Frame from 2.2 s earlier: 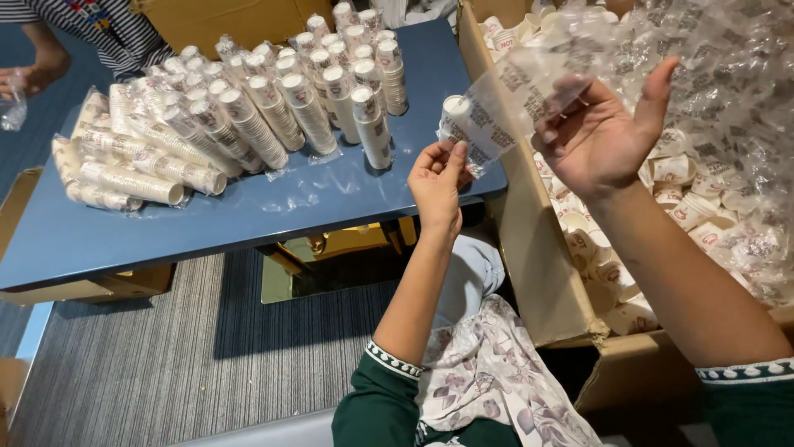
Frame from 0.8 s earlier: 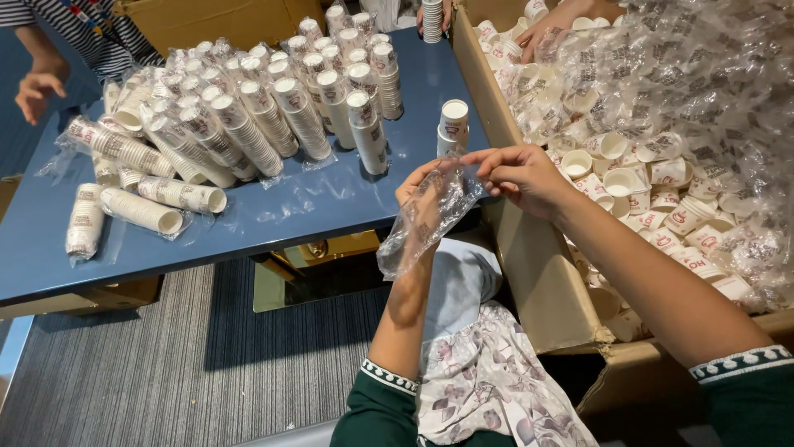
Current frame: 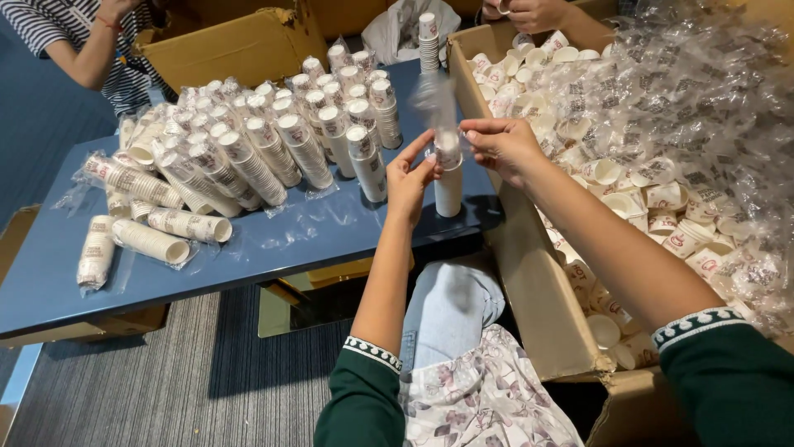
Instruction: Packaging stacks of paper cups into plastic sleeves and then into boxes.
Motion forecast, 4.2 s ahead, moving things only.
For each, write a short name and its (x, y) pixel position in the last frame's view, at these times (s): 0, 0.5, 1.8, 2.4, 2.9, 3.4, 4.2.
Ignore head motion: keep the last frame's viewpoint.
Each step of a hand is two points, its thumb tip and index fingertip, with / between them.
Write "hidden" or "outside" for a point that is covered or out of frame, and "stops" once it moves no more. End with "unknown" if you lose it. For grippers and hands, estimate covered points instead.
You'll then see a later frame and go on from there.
clear plastic sleeve: (440, 118) (447, 180) (415, 231) (447, 255) (448, 220) (318, 175) hidden
tall stack of paper cups: (448, 174) (448, 181) (420, 232) (453, 255) (452, 221) (326, 176) hidden
large cardboard box of loose cups: (639, 199) (639, 199) (639, 199) (639, 199) (639, 199) (639, 199) (682, 179)
left hand: (436, 156)/(434, 136) (431, 213)/(436, 197) (408, 196)/(410, 195) (405, 197)/(422, 200) (424, 228)/(414, 190) (344, 182)/(303, 186) (642, 394)/(630, 330)
right hand: (469, 137)/(465, 130) (459, 192)/(461, 186) (446, 174)/(442, 176) (430, 187)/(437, 189) (457, 176)/(448, 193) (465, 174)/(468, 167) unknown

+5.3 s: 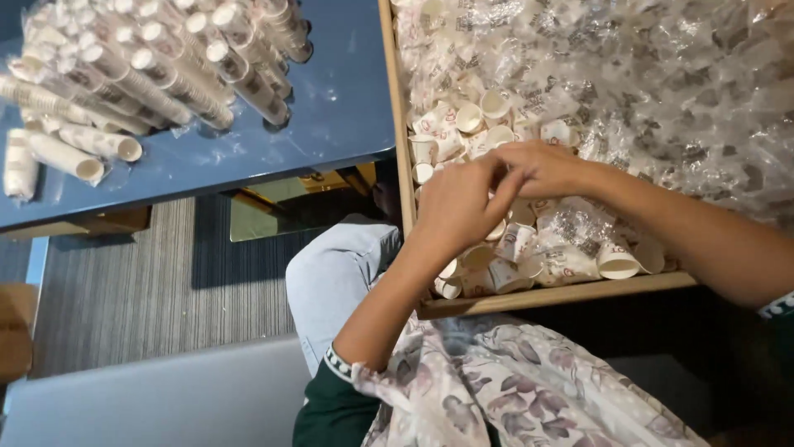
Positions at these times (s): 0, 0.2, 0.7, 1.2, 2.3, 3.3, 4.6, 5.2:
large cardboard box of loose cups: (589, 130) (589, 130) (589, 130) (589, 130) (589, 130) (589, 130) (513, 94) (551, 119)
short stack of red-printed paper cups: hidden hidden hidden hidden (503, 123) hidden (489, 185) (506, 195)
left hand: (532, 178)/(498, 194) (523, 101)/(510, 121) (495, 130)/(488, 134) (468, 103)/(474, 120) (497, 119)/(490, 104) (489, 115)/(485, 132) (499, 180)/(491, 170) (518, 198)/(502, 182)
right hand: (499, 190)/(491, 173) (492, 219)/(500, 206) (500, 168)/(503, 157) (496, 203)/(505, 185) (517, 128)/(519, 124) unknown

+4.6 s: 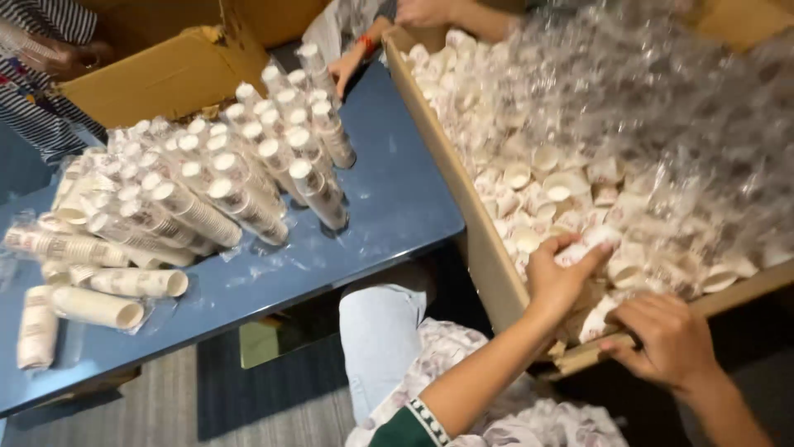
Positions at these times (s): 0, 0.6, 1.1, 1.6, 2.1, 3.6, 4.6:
large cardboard box of loose cups: (602, 168) (657, 197) (639, 268) (669, 200) stops
short stack of red-printed paper cups: (587, 247) (608, 254) (609, 235) (609, 241) (613, 240) (569, 234) (553, 210)
left hand: (604, 240)/(581, 235) (629, 253)/(595, 244) (627, 246)/(602, 232) (624, 257)/(605, 232) (632, 257)/(607, 232) (586, 237)/(576, 223) (507, 207)/(535, 205)
right hand: (595, 337)/(615, 311) (647, 324)/(670, 335) (626, 340)/(641, 349) outside outside (651, 219)/(648, 216) (575, 188)/(562, 180)

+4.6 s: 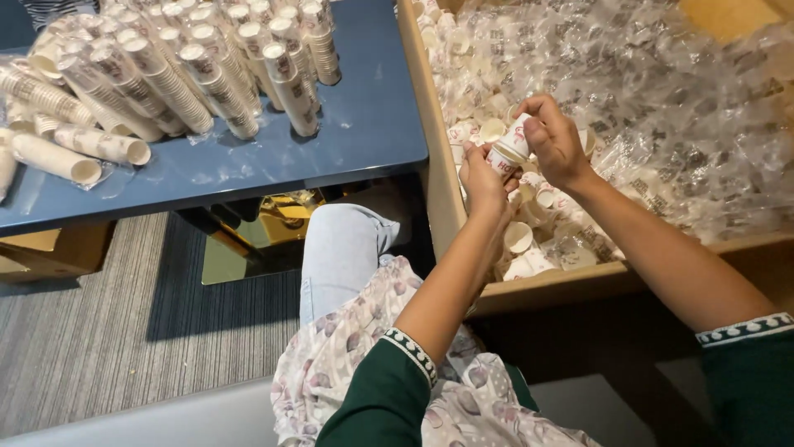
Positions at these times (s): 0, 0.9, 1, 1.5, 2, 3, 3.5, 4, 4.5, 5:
short stack of red-printed paper cups: (509, 149) (490, 170) (495, 171) (491, 163) (498, 160) (504, 166) (507, 173) (492, 173) (507, 177) (492, 143)
red-printed paper cup: hidden (522, 132) (517, 127) (492, 151) hidden hidden hidden hidden hidden hidden
red-printed paper cup: hidden hidden hidden hidden hidden hidden hidden (524, 139) (518, 163) hidden
left hand: (469, 142)/(497, 146) (490, 153)/(489, 149) (496, 158)/(489, 156) (515, 168)/(478, 135) (516, 157)/(511, 165) (484, 151)/(484, 163) (495, 159)/(493, 158) (482, 161)/(479, 158) (495, 161)/(509, 160) (500, 149)/(495, 140)
right hand: (528, 121)/(522, 116) (516, 135)/(512, 117) (515, 133)/(519, 110) (509, 144)/(504, 144) (525, 182)/(510, 168) (521, 163)/(519, 138) (526, 138)/(520, 133) (521, 161)/(527, 143) (523, 173)/(503, 149) (508, 152)/(501, 135)

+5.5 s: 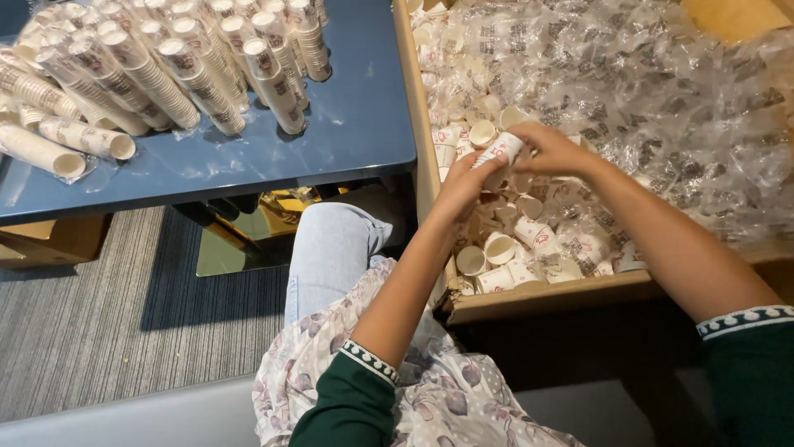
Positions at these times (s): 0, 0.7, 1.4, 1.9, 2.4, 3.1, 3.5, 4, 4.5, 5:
short stack of red-printed paper cups: (498, 158) (504, 168) (487, 157) (495, 163) (503, 169) (471, 153) (499, 175) (489, 164) (479, 155) (500, 168)
red-printed paper cup: hidden hidden hidden (552, 137) (514, 148) hidden hidden hidden hidden hidden
left hand: (502, 159)/(503, 155) (505, 163)/(511, 170) (482, 146)/(490, 154) (496, 156)/(502, 170) (508, 165)/(508, 165) (466, 145)/(476, 145) (502, 164)/(505, 167) (508, 193)/(510, 179) (481, 150)/(472, 135) (504, 170)/(499, 160)
right hand: (512, 170)/(501, 145) (520, 160)/(497, 152) (489, 203)/(487, 193) (536, 151)/(522, 126) (534, 118)/(491, 125) (490, 212)/(475, 195) (514, 150)/(489, 111) (492, 189)/(472, 214) (497, 250)/(471, 226) (539, 133)/(519, 121)

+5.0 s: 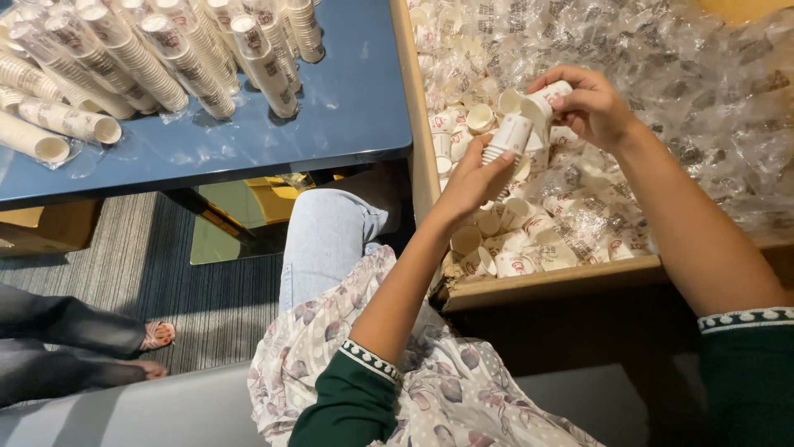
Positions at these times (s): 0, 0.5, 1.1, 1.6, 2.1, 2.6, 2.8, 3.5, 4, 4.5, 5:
red-printed paper cup: hidden hidden (522, 106) (502, 121) hidden hidden hidden hidden hidden hidden hidden
red-printed paper cup: hidden hidden hidden hidden hidden (530, 101) (537, 92) (508, 114) hidden hidden hidden
left hand: (508, 151)/(502, 141) (499, 133)/(499, 127) (507, 144)/(505, 150) (500, 139)/(499, 130) (505, 141)/(504, 132) (510, 148)/(508, 142) (512, 150)/(510, 145) (502, 136)/(498, 115) (504, 141)/(500, 121) (507, 142)/(505, 124) (500, 139)/(493, 118)
right hand: (547, 112)/(525, 99) (516, 144)/(502, 128) (531, 119)/(543, 118) (530, 117)/(522, 116) (515, 161)/(525, 131) (523, 99)/(523, 79) (520, 100)/(524, 76) (519, 112)/(503, 104) (524, 131)/(525, 104) (516, 161)/(527, 151) (544, 112)/(539, 112)

